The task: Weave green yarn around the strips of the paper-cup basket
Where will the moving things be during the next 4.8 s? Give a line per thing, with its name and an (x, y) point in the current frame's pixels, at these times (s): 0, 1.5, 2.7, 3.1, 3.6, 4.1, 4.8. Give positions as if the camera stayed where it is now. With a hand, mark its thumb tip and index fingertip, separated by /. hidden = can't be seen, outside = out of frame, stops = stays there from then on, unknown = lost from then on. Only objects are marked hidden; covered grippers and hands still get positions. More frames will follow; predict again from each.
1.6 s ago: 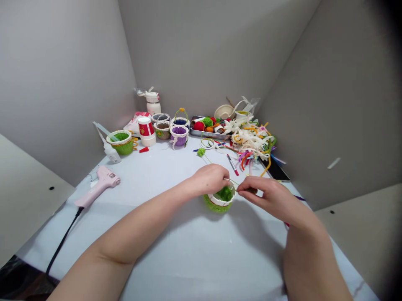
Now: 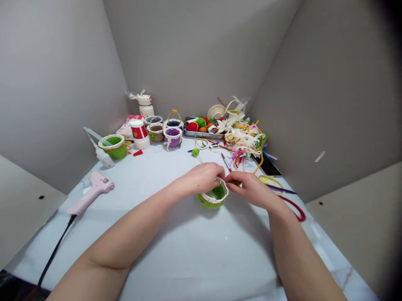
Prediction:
green yarn strand: (225, 180) (230, 185) (229, 185) (232, 186) (228, 182) (228, 185) (234, 198)
left hand: (217, 182)/(222, 180) (224, 181)/(223, 182) (224, 184)/(224, 186) stops
right hand: (229, 184)/(226, 189) (235, 190)/(235, 194) (233, 187)/(231, 191) (237, 191)/(236, 194) (231, 185)/(232, 190) (232, 190)/(229, 196) (238, 202)/(234, 203)

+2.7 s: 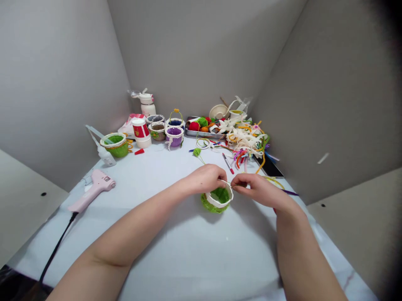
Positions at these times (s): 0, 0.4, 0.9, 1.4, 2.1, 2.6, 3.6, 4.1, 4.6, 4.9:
paper-cup basket woven with green yarn: (217, 199) (218, 200) (218, 201) (218, 201) (219, 200) (201, 186) stops
green yarn strand: (231, 185) (234, 187) (229, 182) (229, 185) (235, 199) (214, 172) (210, 169) (213, 171) (211, 170) (211, 174)
left hand: (226, 185)/(225, 186) (229, 185)/(227, 187) (227, 183)/(226, 187) (227, 184)/(227, 187) (229, 185)/(227, 187) (198, 169)/(200, 171) (205, 171)/(204, 172) (209, 170)/(207, 172) stops
right hand: (235, 188)/(232, 191) (239, 191)/(238, 195) (233, 186)/(234, 191) (233, 190)/(230, 196) (239, 203)/(236, 204) (223, 179)/(220, 182) (213, 173)/(213, 174) (216, 174)/(216, 178) (212, 171)/(213, 176) (214, 176)/(213, 180)

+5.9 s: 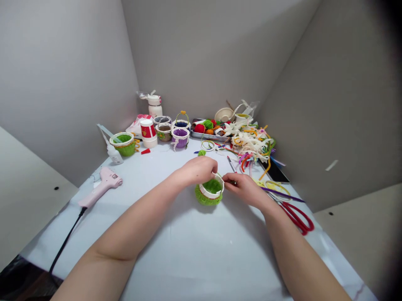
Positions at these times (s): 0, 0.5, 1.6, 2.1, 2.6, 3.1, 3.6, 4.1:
green yarn strand: (223, 179) (224, 179) (221, 179) (227, 185) (230, 187) (231, 187) (230, 186) (228, 188)
left hand: (214, 176)/(215, 175) (217, 180)/(223, 178) (220, 177)/(222, 179) (223, 180)/(223, 179) (223, 180)/(223, 180) (223, 180)/(223, 180) (223, 180)/(222, 179) (218, 183)/(220, 181)
right hand: (225, 184)/(221, 187) (226, 182)/(224, 186) (224, 182)/(223, 189) (233, 186)/(228, 191) (234, 189)/(232, 190) (234, 189)/(232, 188) (232, 191)/(230, 187) (229, 191)/(227, 193)

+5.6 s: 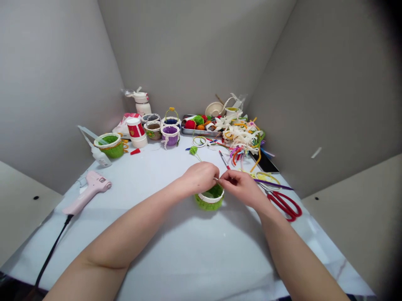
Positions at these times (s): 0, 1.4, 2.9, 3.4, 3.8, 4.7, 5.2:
green yarn strand: (219, 179) (219, 178) (213, 177) (223, 179) (226, 180) (225, 182) (228, 183)
left hand: (215, 181)/(215, 182) (212, 177)/(215, 176) (210, 178)/(211, 180) (214, 180)/(213, 180) (215, 181)/(213, 181) (218, 186)/(218, 189) (224, 190)/(225, 190)
right hand: (220, 181)/(222, 186) (221, 183)/(217, 186) (218, 182)/(221, 190) (229, 185)/(227, 189) (230, 185)/(228, 189) (225, 190)/(223, 194) (227, 188)/(225, 193)

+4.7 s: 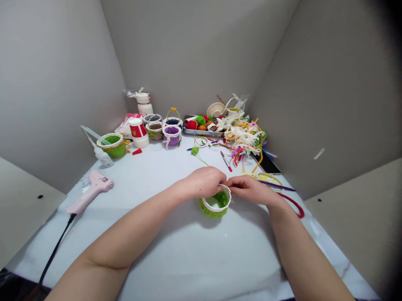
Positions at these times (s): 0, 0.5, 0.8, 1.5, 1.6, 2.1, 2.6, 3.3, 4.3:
paper-cup basket woven with green yarn: (215, 201) (216, 202) (217, 202) (215, 202) (214, 198) (207, 187) (200, 182) (202, 184) (207, 188)
green yarn strand: (227, 183) (230, 183) (232, 185) (223, 182) (226, 183) (222, 178) (209, 166) (212, 170) (211, 170)
left hand: (220, 187)/(220, 190) (226, 191)/(227, 190) (226, 186)/(224, 187) (222, 182)/(221, 185) (222, 181)/(220, 182) (213, 174)/(210, 174) (196, 168)/(196, 170) (209, 171)/(209, 172) (208, 170)/(207, 173)
right hand: (227, 190)/(225, 195) (229, 189)/(227, 194) (235, 193)/(234, 196) (227, 188)/(226, 194) (230, 188)/(228, 193) (225, 181)/(224, 184) (214, 170)/(213, 174) (214, 175)/(211, 179) (214, 173)/(214, 177)

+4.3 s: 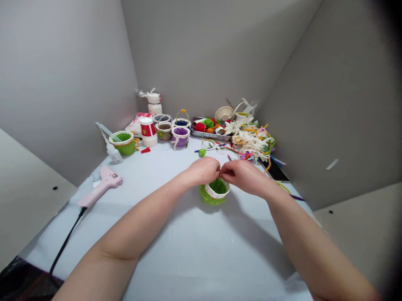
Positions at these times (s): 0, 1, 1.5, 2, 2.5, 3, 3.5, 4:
paper-cup basket woven with green yarn: (215, 191) (218, 192) (218, 196) (220, 196) (220, 196) (220, 198) (221, 196) (221, 193)
green yarn strand: (220, 173) (229, 179) (229, 181) (233, 182) (228, 178) (236, 184) (238, 187) (233, 181)
left hand: (217, 173)/(216, 176) (218, 177)/(217, 177) (221, 181)/(224, 181) (228, 182)/(225, 183) (224, 180)/(224, 183) (228, 182)/(225, 183) (229, 182)/(225, 183) (218, 178)/(219, 179)
right hand: (223, 176)/(223, 181) (229, 186)/(227, 191) (232, 185)/(229, 187) (235, 188)/(234, 192) (231, 179)/(233, 184) (240, 189)/(238, 193) (240, 191)/(239, 195) (233, 186)/(230, 191)

